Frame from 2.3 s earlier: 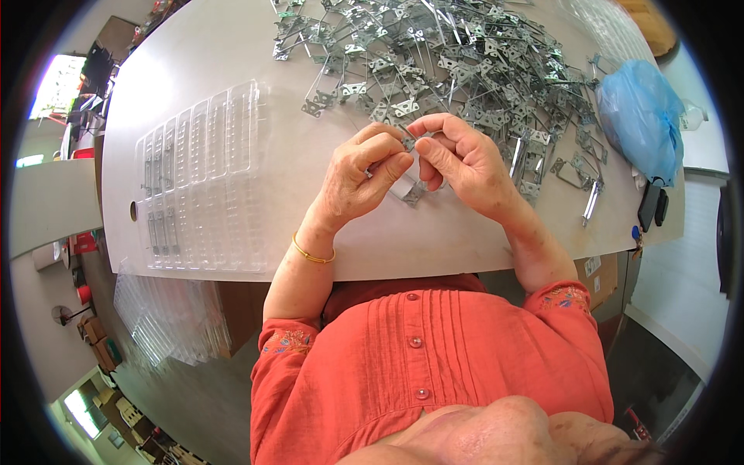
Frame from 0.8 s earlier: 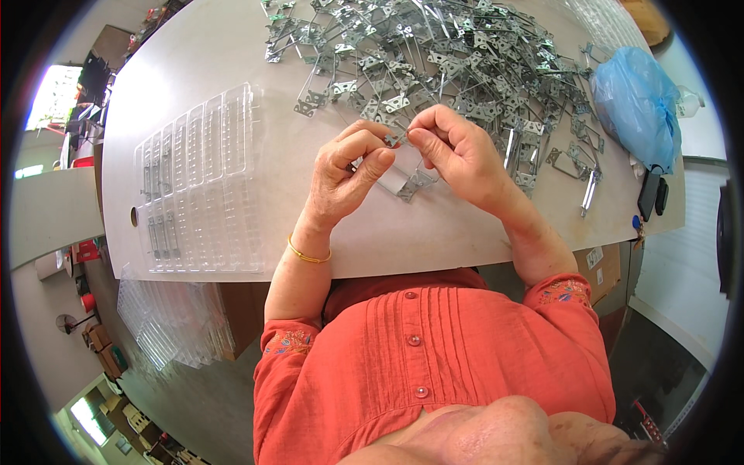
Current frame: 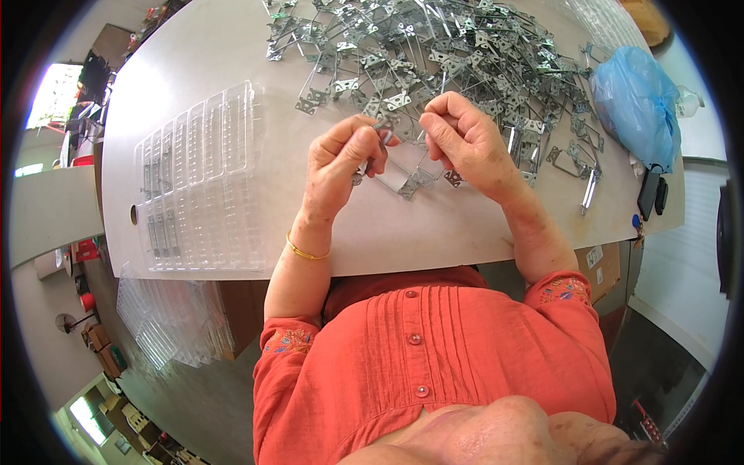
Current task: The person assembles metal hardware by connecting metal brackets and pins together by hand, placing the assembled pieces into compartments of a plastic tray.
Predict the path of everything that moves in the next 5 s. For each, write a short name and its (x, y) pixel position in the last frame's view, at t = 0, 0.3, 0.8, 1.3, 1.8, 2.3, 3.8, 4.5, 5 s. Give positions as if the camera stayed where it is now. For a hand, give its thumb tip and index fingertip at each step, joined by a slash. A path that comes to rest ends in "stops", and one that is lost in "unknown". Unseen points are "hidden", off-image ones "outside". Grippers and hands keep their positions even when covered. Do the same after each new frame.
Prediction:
rectangular metal bracket: (371, 155) (369, 151) (374, 139) (362, 131) (386, 142) (380, 131) (412, 152) (382, 130) (401, 140)
thin metal pin: (418, 131) (399, 128) (399, 129) (387, 137) (415, 118) (410, 112) (422, 128) (408, 112) (414, 117)
left hand: (372, 131)/(382, 149) (361, 123)/(380, 136) (389, 142)/(384, 146) (349, 148)/(344, 88) (346, 113)/(379, 114) (370, 122)/(386, 133) (411, 162)/(412, 161) (378, 132)/(386, 138) (395, 153)/(397, 157)
right hand: (427, 118)/(427, 126) (414, 136)/(411, 139) (413, 142)/(410, 150) (395, 141)/(392, 145) (424, 127)/(431, 115) (426, 125)/(427, 117) (433, 117)/(429, 116) (419, 125)/(418, 124) (428, 119)/(417, 128)

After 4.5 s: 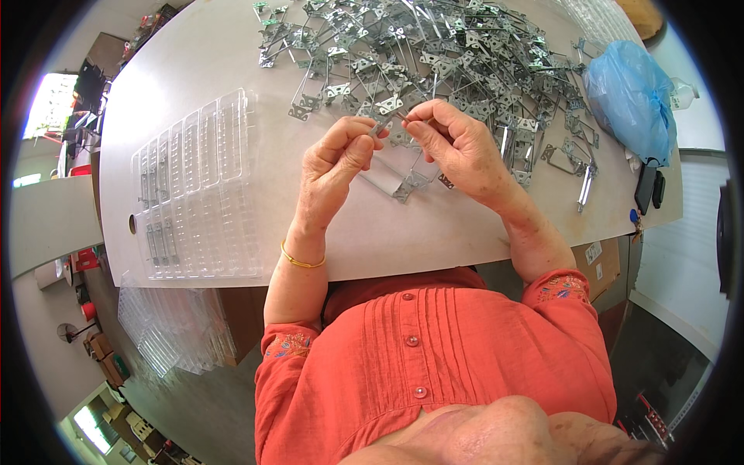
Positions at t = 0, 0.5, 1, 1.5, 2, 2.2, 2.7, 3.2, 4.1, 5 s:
rectangular metal bracket: (374, 135) (393, 144) (369, 135) (379, 149) (336, 156) (332, 190) (325, 230) (325, 230) (325, 230) (326, 218)
thin metal pin: (400, 115) (406, 120) (409, 126) (401, 132) (406, 141) (405, 119) (401, 116) hidden hidden hidden
left hand: (370, 137)/(378, 142) (387, 157)/(390, 161) (362, 129)/(378, 133) (388, 145)/(390, 144) (351, 150)/(349, 152) (336, 202)/(333, 199) (336, 250)/(329, 246) (356, 434)/(392, 405) (355, 362)/(371, 375) (355, 221)/(347, 222)

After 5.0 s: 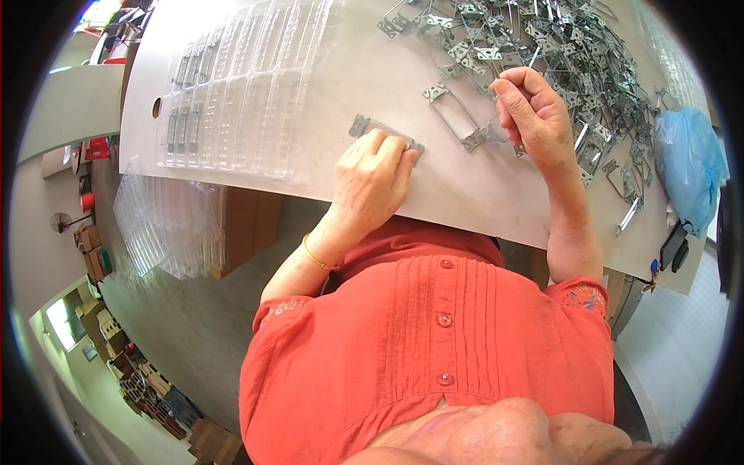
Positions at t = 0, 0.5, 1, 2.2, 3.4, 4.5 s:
rectangular metal bracket: (386, 137) (378, 138) (326, 118) (201, 127) (208, 119) (208, 119)
rectangular metal bracket: (453, 117) (453, 117) (453, 117) (453, 117) (486, 113) (459, 102)
thin metal pin: hidden hidden hidden hidden (508, 58) (493, 73)
left hand: (410, 154)/(402, 152) (388, 165)/(386, 158) (328, 149)/(327, 143) (199, 136)/(195, 135) (468, 128)/(470, 124) (469, 71)/(489, 82)
right hand: (500, 83)/(496, 91) (498, 82)/(496, 89) (504, 82)/(502, 88) (504, 82)/(503, 88) (521, 72)/(507, 64) (502, 88)/(502, 88)

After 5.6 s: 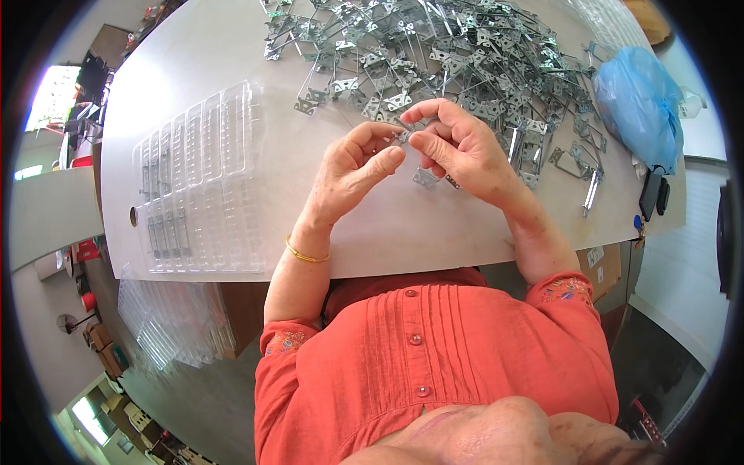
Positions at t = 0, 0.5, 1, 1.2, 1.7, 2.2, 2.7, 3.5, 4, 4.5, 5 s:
rectangular metal bracket: (392, 142) (411, 161) (372, 154) (371, 155) (389, 143) (395, 155) (393, 158) (390, 148) (373, 145) (360, 128) (383, 151)
thin metal pin: (403, 126) (414, 115) (400, 120) (404, 119) (405, 125) (407, 131) (433, 103) (406, 133) (402, 132) (398, 127) (404, 128)
left hand: (396, 146)/(399, 134) (419, 170)/(417, 153) (365, 130)/(388, 126) (372, 134)/(387, 127) (385, 146)/(397, 134) (398, 163)/(400, 147) (398, 157)/(401, 147) (397, 153)/(392, 134) (383, 148)/(388, 119) (340, 149)/(351, 93) (353, 118)/(386, 120)
right hand: (417, 137)/(409, 123) (424, 122)/(419, 117) (415, 133)/(414, 132) (418, 131)/(417, 130) (418, 124)/(409, 126) (423, 123)/(408, 135) (444, 98)/(436, 109) (416, 136)/(416, 151) (420, 140)/(419, 151) (413, 135)/(403, 140) (420, 135)/(420, 131)

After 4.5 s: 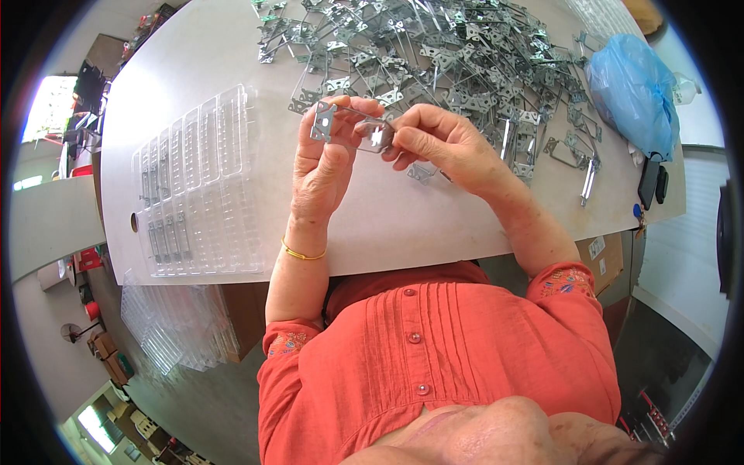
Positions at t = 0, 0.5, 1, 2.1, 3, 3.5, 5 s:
rectangular metal bracket: (351, 129) (376, 152) (365, 144) (392, 146) (374, 132) stops
thin metal pin: (389, 127) (396, 127) (399, 114) (402, 119) (399, 114) (399, 116) (395, 121)
left hand: (331, 150)/(341, 95) (344, 120)/(378, 120) (366, 128)/(383, 141) (398, 159)/(400, 160) (369, 136)/(382, 144) (369, 136)/(382, 146) (361, 128)/(379, 141)
right hand: (405, 133)/(395, 139) (412, 134)/(412, 129) (413, 126)/(415, 123) (412, 125)/(412, 123) (409, 124)/(412, 129) (410, 123)/(414, 129) (408, 131)/(406, 135)

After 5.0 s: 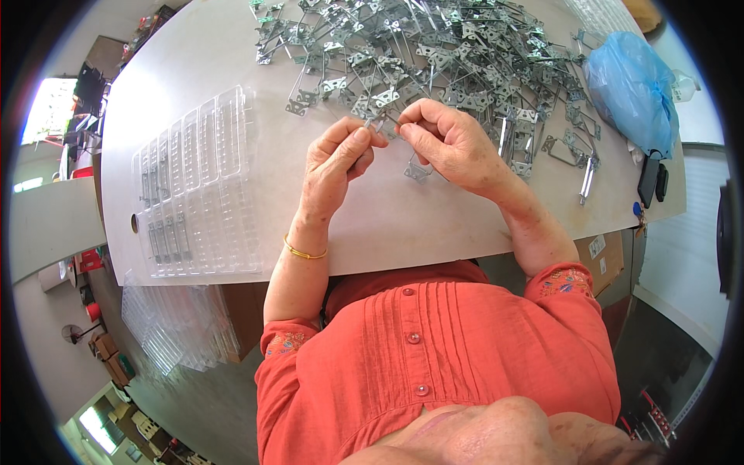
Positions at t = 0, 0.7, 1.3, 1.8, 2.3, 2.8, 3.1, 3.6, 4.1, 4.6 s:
rectangular metal bracket: (371, 130) (373, 131) (378, 140) (371, 135) (259, 150) (162, 179) (168, 174) stops
thin metal pin: (393, 121) (396, 117) (397, 113) (392, 134) (391, 146) (380, 164) (382, 167) (379, 169) (384, 152) (376, 151)
left hand: (359, 128)/(376, 140) (368, 138)/(382, 140) (390, 146)/(385, 136) (379, 147)/(370, 139) (265, 173)/(261, 168) (159, 188)/(156, 188) (166, 184)/(164, 183) (164, 182)/(166, 181) (166, 167)/(164, 156) (296, 80)/(287, 72)
right hand: (405, 131)/(404, 135) (409, 120)/(405, 131) (411, 115)/(403, 118) (404, 138)/(402, 136) (406, 145)/(400, 137) (394, 162)/(391, 156) (393, 165)/(392, 158) (392, 165)/(390, 158) (399, 152)/(396, 147) (395, 152)/(391, 148)

